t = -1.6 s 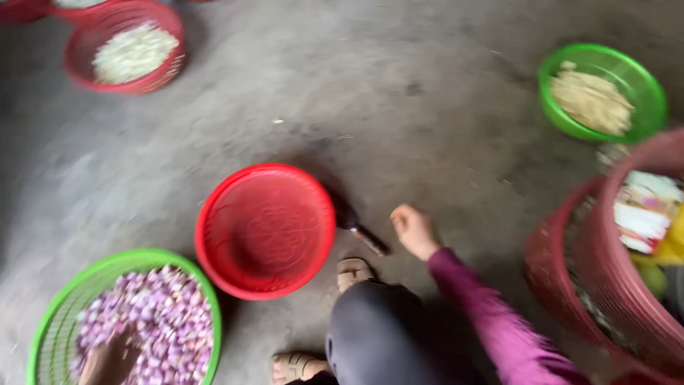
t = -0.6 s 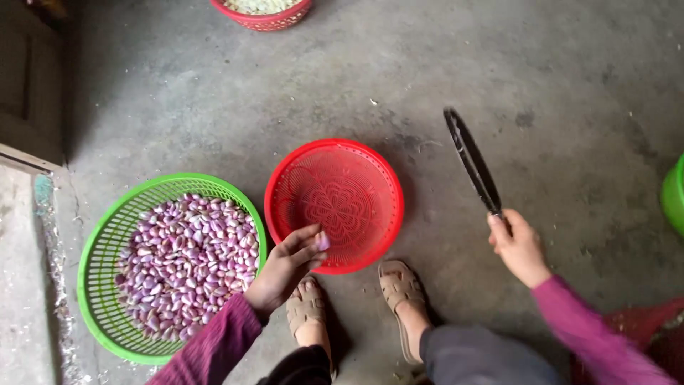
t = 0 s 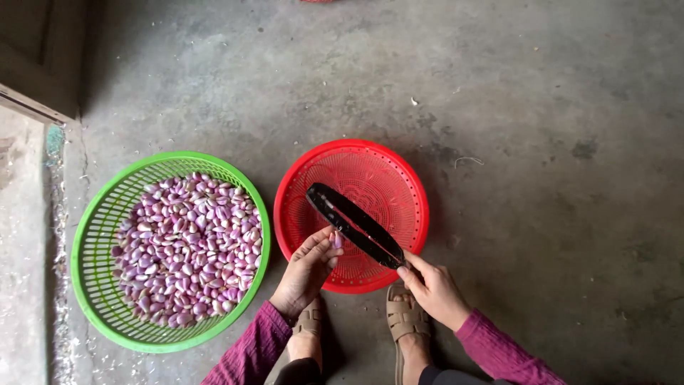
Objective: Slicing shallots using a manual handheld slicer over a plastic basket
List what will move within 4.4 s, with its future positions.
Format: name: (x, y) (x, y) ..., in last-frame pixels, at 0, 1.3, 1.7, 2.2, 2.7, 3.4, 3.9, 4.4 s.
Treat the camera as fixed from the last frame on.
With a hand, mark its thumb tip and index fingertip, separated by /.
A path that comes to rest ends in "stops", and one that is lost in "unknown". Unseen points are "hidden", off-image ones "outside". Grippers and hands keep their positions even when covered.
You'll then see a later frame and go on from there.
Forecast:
black handheld slicer: (357, 227) (367, 200) (357, 226) (335, 250) (343, 234) (335, 250) (334, 236) (341, 232)
peeled purple shallot: (337, 240) (364, 260) (343, 252) (341, 251) (339, 250) (320, 224) hidden hidden
left hand: (327, 243)/(332, 230) (363, 265)/(362, 251) (337, 252)/(342, 240) (321, 244)/(318, 242) (332, 249)/(337, 244) (320, 236)/(324, 237) (322, 233)/(324, 228) (321, 228)/(326, 224)
right hand: (402, 270)/(398, 249) (373, 270)/(373, 273) (392, 272)/(397, 260) (387, 284)/(382, 251) (388, 270)/(385, 239) (388, 278)/(380, 248) (382, 271)/(377, 241) (386, 268)/(379, 240)

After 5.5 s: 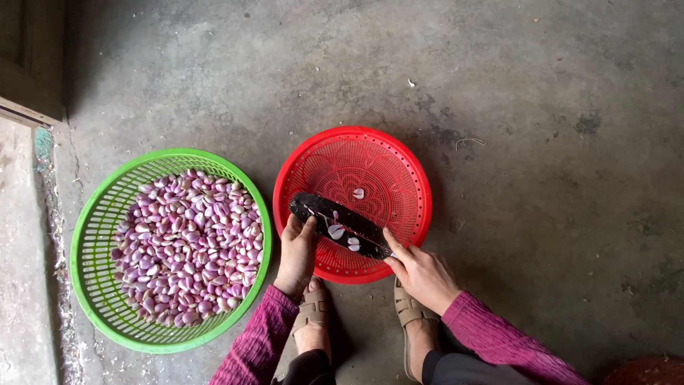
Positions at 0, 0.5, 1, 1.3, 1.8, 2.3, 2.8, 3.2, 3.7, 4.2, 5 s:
black handheld slicer: (342, 227) (341, 227) (342, 229) (342, 229) (341, 228) (371, 211) (345, 220) (332, 225) (336, 228) (342, 212) (338, 223)
peeled purple shallot: hidden hidden hidden hidden hidden hidden (272, 220) (312, 228) (327, 229) (342, 230) hidden
left hand: (315, 213)/(313, 203) (315, 215)/(314, 209) (312, 220)/(300, 207) (318, 218)/(305, 202) (314, 217)/(300, 205) (269, 231)/(272, 222) (263, 222)/(266, 214) (305, 225)/(305, 223) (314, 227)/(313, 223) (325, 228)/(330, 228) (316, 219)/(319, 227)
right hand: (388, 261)/(381, 230) (388, 262)/(381, 231) (387, 263)/(380, 231) (387, 263)/(381, 233) (388, 263)/(382, 232) (411, 250)/(411, 225) (392, 258)/(387, 232) (382, 265)/(375, 235) (384, 264)/(380, 233) stops

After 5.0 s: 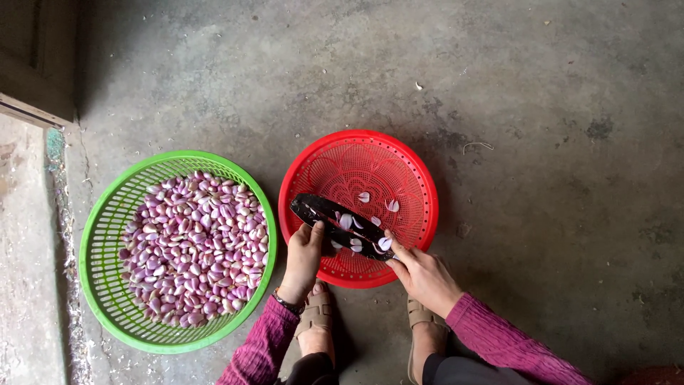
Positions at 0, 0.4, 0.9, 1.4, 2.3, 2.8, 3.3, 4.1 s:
black handheld slicer: (343, 227) (345, 230) (354, 222) (365, 218) (337, 218) (337, 230) (342, 221) (343, 222)
left hand: (321, 222)/(324, 230) (321, 224)/(318, 230) (312, 218)/(313, 215) (232, 214)/(227, 211) (327, 235)/(326, 231) (327, 228)/(329, 222) (325, 218)/(332, 219) (328, 221)/(327, 214)
right hand: (390, 264)/(386, 233) (390, 266)/(387, 234) (394, 263)/(392, 232) (394, 256)/(390, 250) (384, 258)/(379, 228) stops

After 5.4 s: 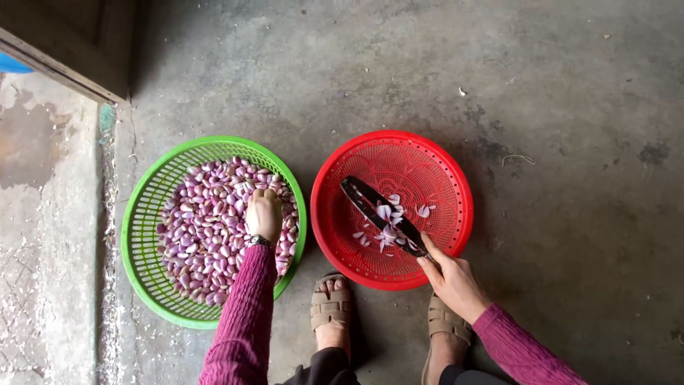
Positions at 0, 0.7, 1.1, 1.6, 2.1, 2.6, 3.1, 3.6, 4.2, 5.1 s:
black handheld slicer: (386, 218) (361, 228) (363, 231) (374, 221) (373, 225) (387, 216) (384, 214) (358, 219) (361, 230) (368, 225)
peeled purple shallot: hidden hidden hidden hidden hidden hidden (262, 187) (338, 224) hidden hidden
left hand: (271, 198)/(272, 196) (346, 221)/(350, 214) (360, 228)/(362, 226) (359, 219)/(363, 219) (353, 211)/(357, 213) (360, 220)/(356, 214) (280, 197)/(273, 196) (339, 220)/(338, 216) (353, 222)/(353, 223) (355, 215)/(356, 215)
right hand: (422, 262)/(423, 234) (407, 268)/(405, 237) (412, 267)/(406, 239) (417, 263)/(413, 234) (416, 266)/(412, 238) (426, 262)/(424, 233) (425, 258)/(424, 230) (403, 261)/(398, 232) (411, 264)/(406, 236) (414, 263)/(409, 234)

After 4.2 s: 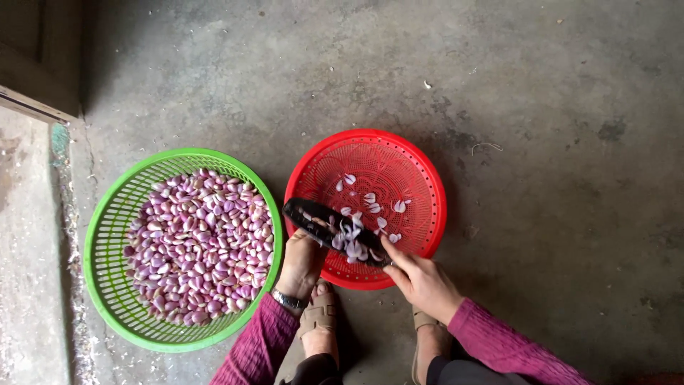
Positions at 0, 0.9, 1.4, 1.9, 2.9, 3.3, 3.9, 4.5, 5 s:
black handheld slicer: (338, 233) (344, 227) (368, 210) (348, 224) (347, 217) (343, 226) (344, 228) (362, 216) (356, 216)
peeled purple shallot: hidden hidden hidden (253, 201) (346, 236) hidden hidden hidden hidden
left hand: (329, 226)/(330, 227) (330, 219)/(332, 219) (284, 224)/(292, 216) (263, 209)/(258, 207) (336, 234)/(337, 232) (308, 207)/(322, 216) (322, 219)/(323, 215) (328, 236)/(327, 224) (266, 225)/(263, 223)
right hand: (391, 263)/(383, 235) (393, 261)/(386, 232) (407, 254)/(406, 223) (393, 262)/(389, 231) (393, 260)/(386, 232) (391, 263)/(384, 234) (390, 264)/(382, 235) (403, 257)/(398, 227) (400, 255)/(396, 226)

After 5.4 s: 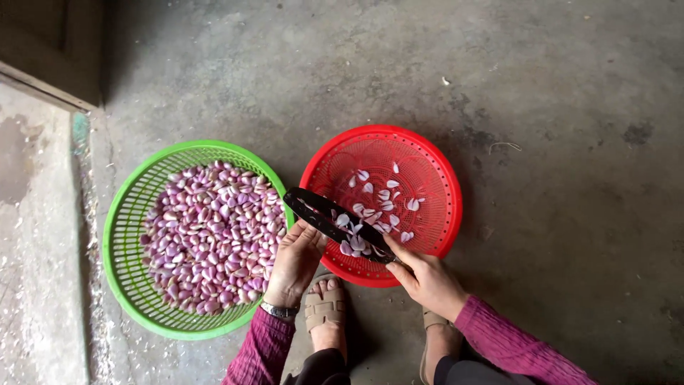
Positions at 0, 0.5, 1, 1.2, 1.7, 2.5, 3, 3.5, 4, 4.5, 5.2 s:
black handheld slicer: (340, 226) (345, 229) (359, 210) (350, 231) (356, 223) (366, 223) (374, 211) (337, 229) (348, 231) (362, 211) (357, 221)
peeled purple shallot: (320, 230) (339, 232) (359, 234) hidden hidden hidden hidden hidden hidden hidden hidden
peeled purple shallot: hidden hidden hidden hidden hidden hidden hidden (309, 224) (335, 224) (358, 224) hidden
left hand: (313, 226)/(316, 220) (328, 223)/(326, 219) (346, 229)/(348, 227) (338, 219)/(341, 218) (338, 216)/(341, 214) (351, 221)/(344, 217) (271, 224)/(265, 223) (308, 222)/(307, 220) (333, 239)/(333, 236) (344, 228)/(344, 226) (335, 210)/(341, 211)
right hand: (394, 266)/(389, 235) (395, 268)/(391, 236) (404, 259)/(398, 229) (402, 266)/(395, 236) (402, 262)/(396, 232) (411, 262)/(405, 233) (413, 253)/(411, 226) (393, 263)/(384, 235) (402, 264)/(393, 235) (405, 256)/(399, 229) (404, 259)/(397, 229)

